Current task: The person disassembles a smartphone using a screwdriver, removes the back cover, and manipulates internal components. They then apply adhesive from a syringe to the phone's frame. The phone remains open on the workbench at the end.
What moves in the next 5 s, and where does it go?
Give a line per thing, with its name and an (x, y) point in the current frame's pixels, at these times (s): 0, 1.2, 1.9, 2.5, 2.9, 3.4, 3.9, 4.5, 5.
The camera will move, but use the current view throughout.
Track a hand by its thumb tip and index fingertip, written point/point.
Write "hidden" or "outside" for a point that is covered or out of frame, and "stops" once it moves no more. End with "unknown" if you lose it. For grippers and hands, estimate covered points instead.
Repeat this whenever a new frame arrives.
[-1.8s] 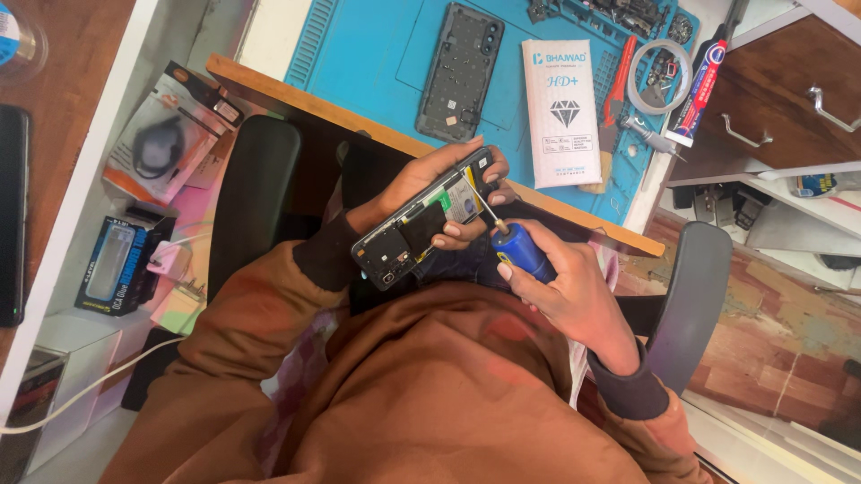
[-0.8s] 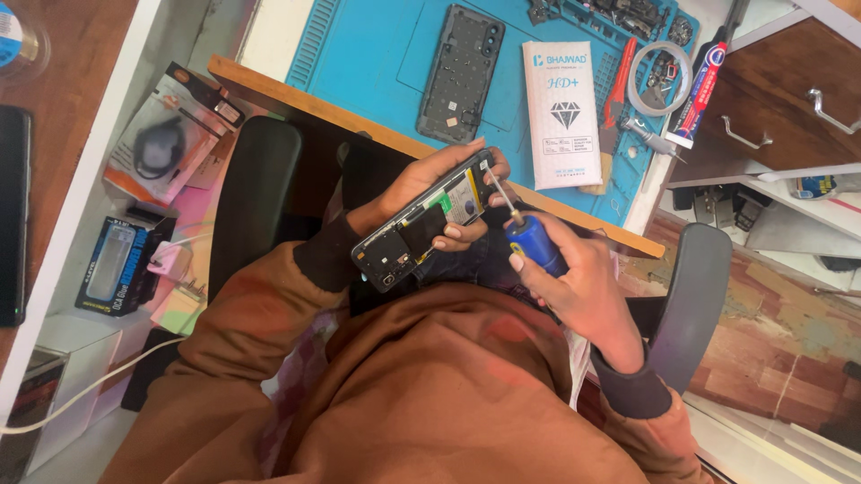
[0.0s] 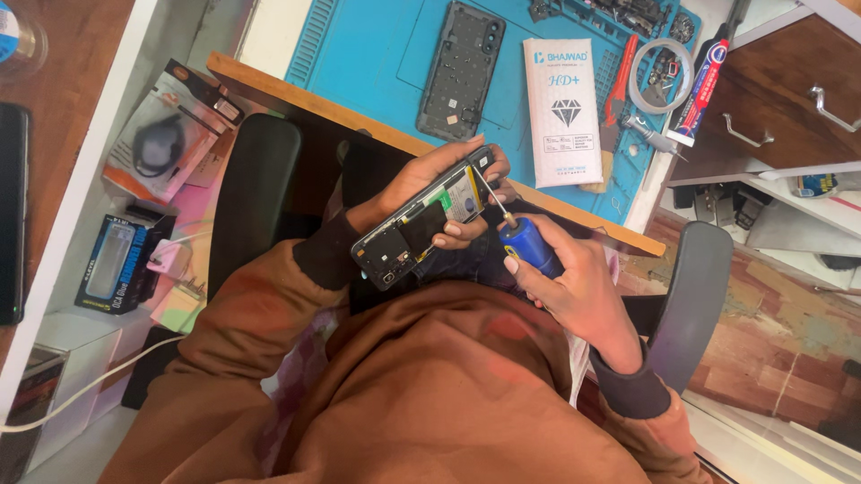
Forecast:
opened smartphone with exposed battery: (424, 218) (418, 217) (417, 218) (437, 255) (478, 262) (605, 91) (588, 87) (577, 83) (570, 75)
blue electric screwdriver tool: (530, 247) (502, 265) (507, 261) (563, 236) (581, 240) (636, 172) (610, 174) (608, 171) (589, 165)
white screen protector packet: (564, 112) (564, 112) (564, 112) (564, 112) (564, 112) (553, 105) (540, 112) (544, 112) (542, 105)
left hand: (476, 136)/(486, 179) (470, 130)/(481, 178) (471, 129)/(480, 177) (492, 175)/(518, 222) (507, 154)/(571, 211) (547, 197)/(574, 157) (542, 140)/(536, 115) (527, 185)/(543, 70) (513, 169)/(535, 104)
right hand: (510, 264)/(508, 225) (486, 283)/(476, 240) (486, 274)/(484, 238) (501, 259)/(548, 208) (540, 244)/(565, 196) (622, 134)/(644, 124) (588, 142)/(617, 131) (576, 145)/(597, 143) (563, 136)/(580, 130)

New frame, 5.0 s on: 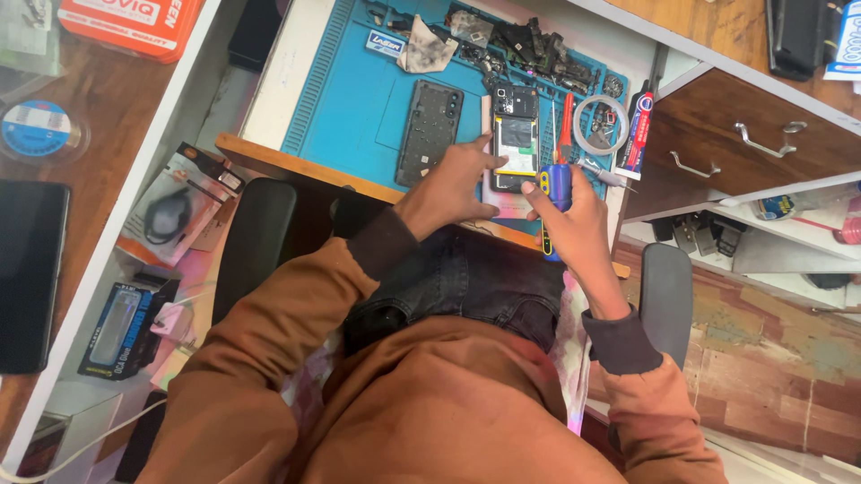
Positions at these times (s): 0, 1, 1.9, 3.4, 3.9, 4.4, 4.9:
blue electric screwdriver tool: (554, 204) (518, 285) (558, 316) (725, 198) (655, 205) (615, 214) (614, 218)
dark phone back cover: (429, 133) (429, 133) (429, 133) (431, 129) (438, 133) (438, 98) (443, 100)
white screen protector packet: (510, 161) (519, 181) stops
left hand: (493, 216)/(503, 162) (536, 187)/(549, 181) (484, 124)/(507, 118) (446, 168)/(392, 115) (436, 138)/(411, 74) (422, 125)/(428, 72) (426, 121)/(445, 78)
right hand: (527, 184)/(542, 177) (532, 229)/(523, 194) (578, 248)/(549, 270) (704, 176)/(723, 161) (624, 181)/(645, 159) (583, 196)/(598, 171) (583, 199)/(601, 172)

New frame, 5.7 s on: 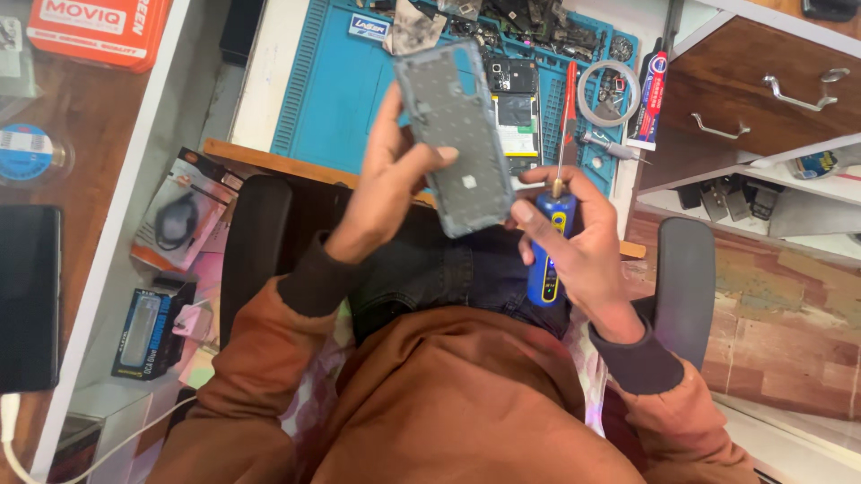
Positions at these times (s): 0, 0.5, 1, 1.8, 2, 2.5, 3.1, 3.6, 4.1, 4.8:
blue electric screwdriver tool: (550, 246) (537, 267) (488, 290) (505, 276) (505, 276) (506, 276) (507, 274) (509, 271) (511, 267) (520, 259)
dark phone back cover: (453, 138) (411, 118) (389, 126) (400, 137) (400, 139) (394, 136) (408, 143) (420, 140) (438, 151) (458, 161)
left hand: (443, 151)/(423, 69) (440, 120)/(469, 84) (411, 130)/(443, 92) (430, 191)/(447, 124) (429, 191)/(446, 126) (427, 182)/(438, 122) (440, 189)/(456, 136) (455, 190)/(481, 146) (465, 198)/(490, 161) (479, 207)/(510, 170)
right hand: (519, 210)/(526, 184) (525, 239)/(534, 206) (468, 294)/(460, 257) (490, 277)/(483, 221) (486, 275)/(481, 226) (489, 275)/(483, 226) (489, 273)/(485, 224) (491, 268)/(497, 219) (493, 265)/(503, 217) (499, 257)/(504, 223)

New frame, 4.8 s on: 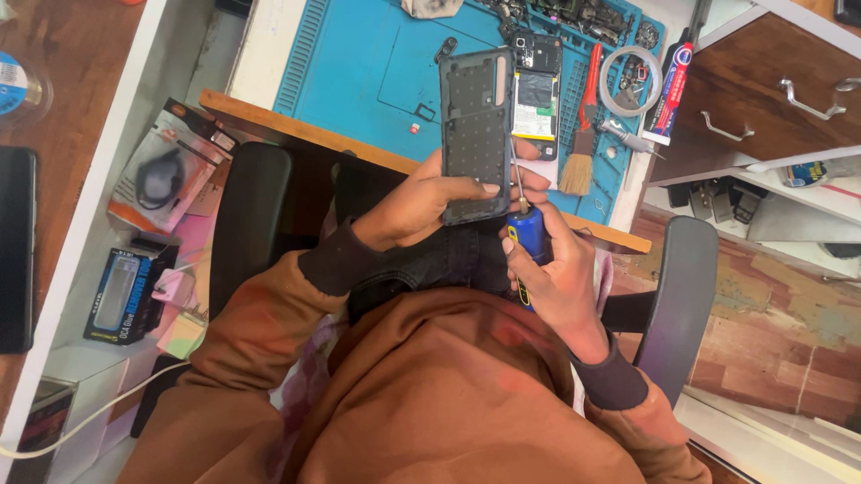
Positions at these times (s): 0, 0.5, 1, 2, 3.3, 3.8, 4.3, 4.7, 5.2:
blue electric screwdriver tool: (527, 246) (532, 244) (549, 242) (531, 246) (529, 249) (533, 245) (531, 246) (524, 248) (531, 245)
dark phone back cover: (476, 136) (482, 145) (503, 164) (474, 169) (477, 173) (485, 179) (482, 178) (473, 167) (479, 176)
left hand: (495, 188)/(531, 151) (496, 201)/(536, 161) (499, 217)/(541, 151) (494, 167)/(522, 126) (497, 173)/(525, 135) (504, 179)/(529, 140) (500, 176)/(526, 131) (493, 167)/(518, 120) (499, 177)/(526, 134)
right hand: (506, 242)/(514, 207) (513, 241)/(517, 213) (530, 232)/(543, 195) (513, 243)/(522, 202) (508, 245)/(518, 204) (511, 240)/(527, 200) (511, 245)/(519, 204) (506, 248)/(515, 207) (510, 241)/(525, 202)

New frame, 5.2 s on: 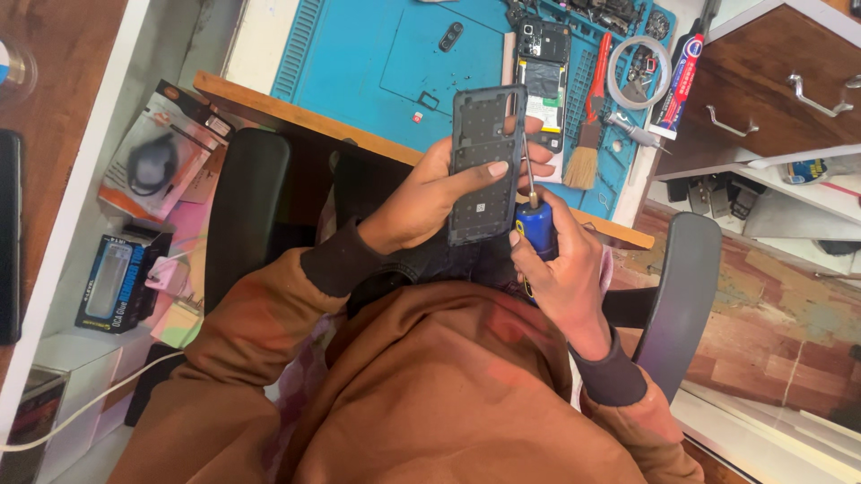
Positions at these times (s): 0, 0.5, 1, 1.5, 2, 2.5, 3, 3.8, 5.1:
blue electric screwdriver tool: (535, 238) (543, 236) (541, 236) (538, 237) (540, 237) (549, 238) (582, 241) (506, 268) (502, 265)
dark phone back cover: (486, 165) (496, 178) (497, 182) (496, 180) (497, 181) (501, 185) (493, 219) (392, 107) (383, 109)
left hand: (506, 167)/(535, 123) (514, 185)/(546, 140) (513, 183)/(537, 115) (512, 177)/(528, 106) (513, 177)/(532, 116) (518, 185)/(540, 121) (490, 153)/(561, 166) (432, 94)/(484, 82) (424, 92)/(467, 82)
right hand: (514, 233)/(530, 194) (522, 230)/(541, 189) (520, 229)/(542, 188) (518, 232)/(536, 189) (518, 233)/(540, 188) (528, 229)/(543, 194) (571, 216)/(584, 173) (492, 277)/(477, 210) (481, 268)/(480, 209)

